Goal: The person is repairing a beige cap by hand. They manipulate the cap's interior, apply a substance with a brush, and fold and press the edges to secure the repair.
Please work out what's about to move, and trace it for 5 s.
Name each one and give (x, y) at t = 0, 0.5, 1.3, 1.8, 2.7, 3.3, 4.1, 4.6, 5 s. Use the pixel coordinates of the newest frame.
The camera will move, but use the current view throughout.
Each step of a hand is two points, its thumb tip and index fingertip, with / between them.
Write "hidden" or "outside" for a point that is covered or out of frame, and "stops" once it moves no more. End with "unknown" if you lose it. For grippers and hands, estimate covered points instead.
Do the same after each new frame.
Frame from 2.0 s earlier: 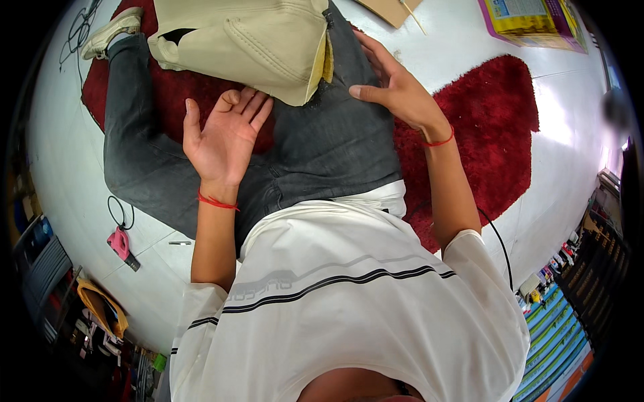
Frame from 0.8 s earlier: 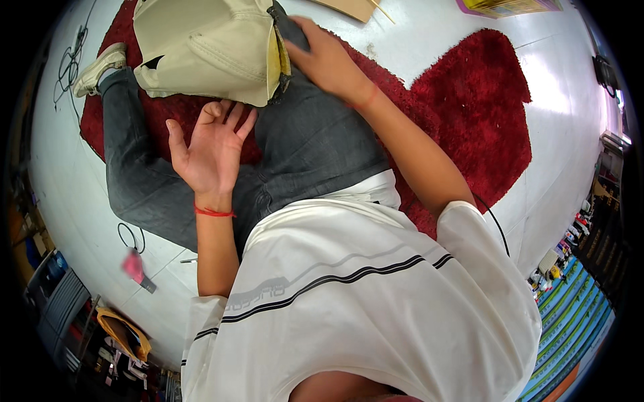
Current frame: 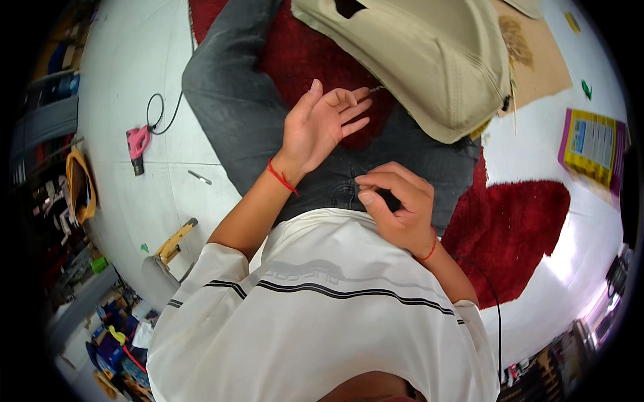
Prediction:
beige leather-covered door panel: (423, 52) (423, 52) (423, 52) (423, 52) (423, 52) (423, 52) (432, 46) (431, 51) (434, 26)
left hand: (298, 77)/(351, 99) (186, 112)/(181, 112) (257, 94)/(249, 98) (243, 97)/(244, 104) (221, 124)/(214, 116) (184, 112)/(176, 103) (425, 90)/(419, 21) (438, 109)/(440, 64) (429, 94)/(442, 58)
right hand: (360, 192)/(363, 181) (339, 165)/(336, 158) (316, 174)/(312, 165) (305, 203)/(304, 186) (559, 225)/(525, 182) (500, 147)/(509, 136) (458, 158)/(465, 120) (517, 101)/(471, 84) (517, 92)/(476, 53)

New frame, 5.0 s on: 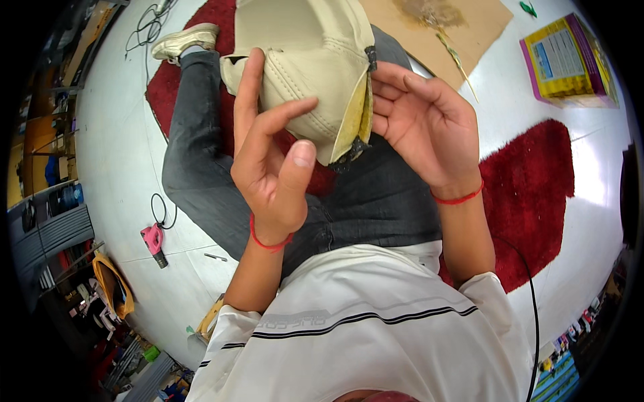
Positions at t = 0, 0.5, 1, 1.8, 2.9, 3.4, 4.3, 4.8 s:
beige leather-covered door panel: (307, 65) (180, 87) (146, 96) (269, 39) (308, 50) (306, 62) (305, 70) (305, 74)
left hand: (311, 142)/(313, 99) (97, 211)/(127, 111) (74, 217)/(86, 139) (278, 120)/(275, 78) (321, 98)/(280, 53) (324, 129)/(302, 60) (333, 141)/(310, 86) (329, 155)/(275, 81)
right hand: (419, 72)/(357, 64) (248, 61)/(176, 67) (120, 103)/(97, 107) (356, 79)/(299, 26) (396, 102)/(357, 65) (397, 80)/(343, 70) (332, 79)/(321, 74) (337, 95)/(324, 81)

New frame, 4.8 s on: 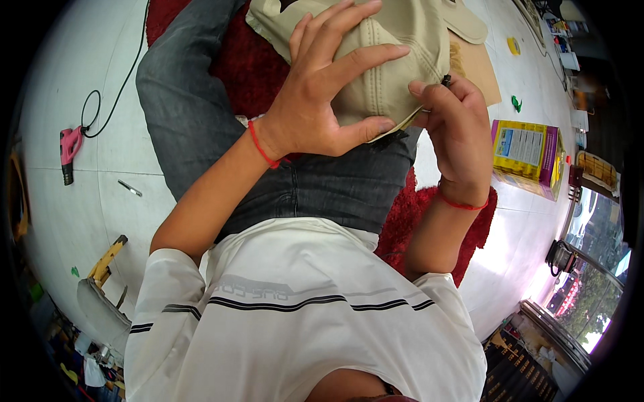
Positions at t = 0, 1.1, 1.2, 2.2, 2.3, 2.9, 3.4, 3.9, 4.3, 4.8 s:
beige leather-covered door panel: (372, 48) (371, 25) (351, 17) outside hidden hidden hidden outside (350, 56) (337, 89)
left hand: (390, 119)/(408, 44) (395, 94)/(397, 40) (385, 107)/(385, 47) unknown
right hand: (423, 84)/(407, 67) (468, 31)/(418, 15) (466, 20)/outside unknown

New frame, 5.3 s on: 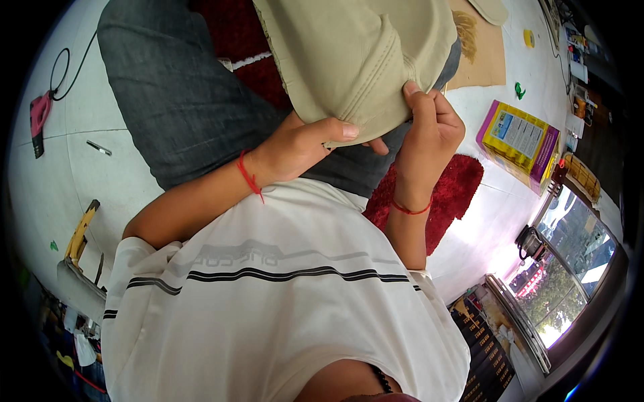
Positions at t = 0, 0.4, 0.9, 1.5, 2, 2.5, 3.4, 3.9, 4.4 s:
beige leather-covered door panel: (357, 55) (347, 42) (353, 29) (358, 5) hidden hidden (342, 24) (336, 28) (334, 11)
left hand: (357, 131)/(382, 107) (352, 135)/(374, 118) (334, 124)/(362, 115) (310, 112)/(353, 95) unknown
right hand: (413, 88)/(408, 101) (406, 86)/(390, 77) (431, 88)/(425, 96) (403, 56)/(390, 36) unknown

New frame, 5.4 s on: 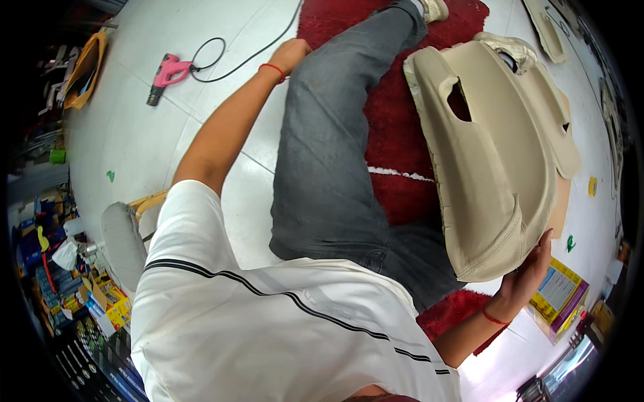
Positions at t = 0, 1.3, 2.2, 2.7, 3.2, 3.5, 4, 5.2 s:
beige leather-covered door panel: (488, 161) (486, 160) (519, 167) (504, 13) (486, 5) (496, 13) (487, 58) (512, 197)
left hand: (314, 60)/(308, 61) (317, 31)/(320, 52) (439, 263)/(515, 142) (484, 138)/outside unknown
right hand: (551, 235)/(537, 212) (554, 237)/(540, 216) (584, 198)/(557, 148) (543, 83)/outside (542, 50)/outside (569, 56)/outside (566, 114)/(516, 18) (541, 269)/(538, 224)

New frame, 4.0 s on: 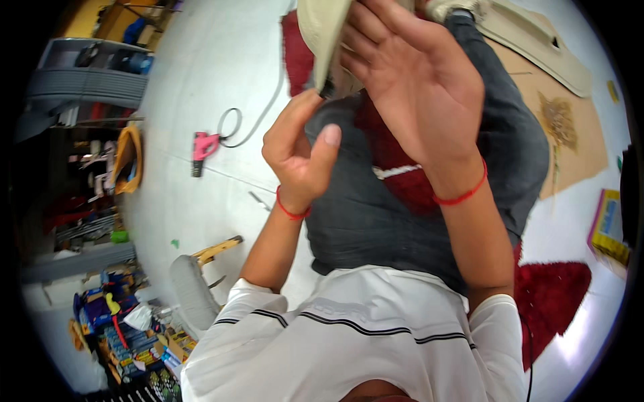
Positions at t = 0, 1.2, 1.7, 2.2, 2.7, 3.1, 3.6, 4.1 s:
beige leather-covered door panel: (330, 35) (496, 128) (490, 127) (483, 128) (442, 28) outside outside outside
left hand: (329, 129)/(317, 90) (509, 282)/(525, 201) (442, 170)/(439, 149) (413, 117)/(441, 116) (351, 27)/(388, 21) (200, 35)/(234, 3) (201, 38)/(216, 20) (224, 41)/outside
right hand: (416, 7)/outside (577, 194)/(544, 143) (592, 177)/(545, 159) (582, 195)/(532, 171) (583, 128)/(544, 113) (517, 67)/(504, 73) (516, 71)/(503, 71) (360, 40)/(324, 20)

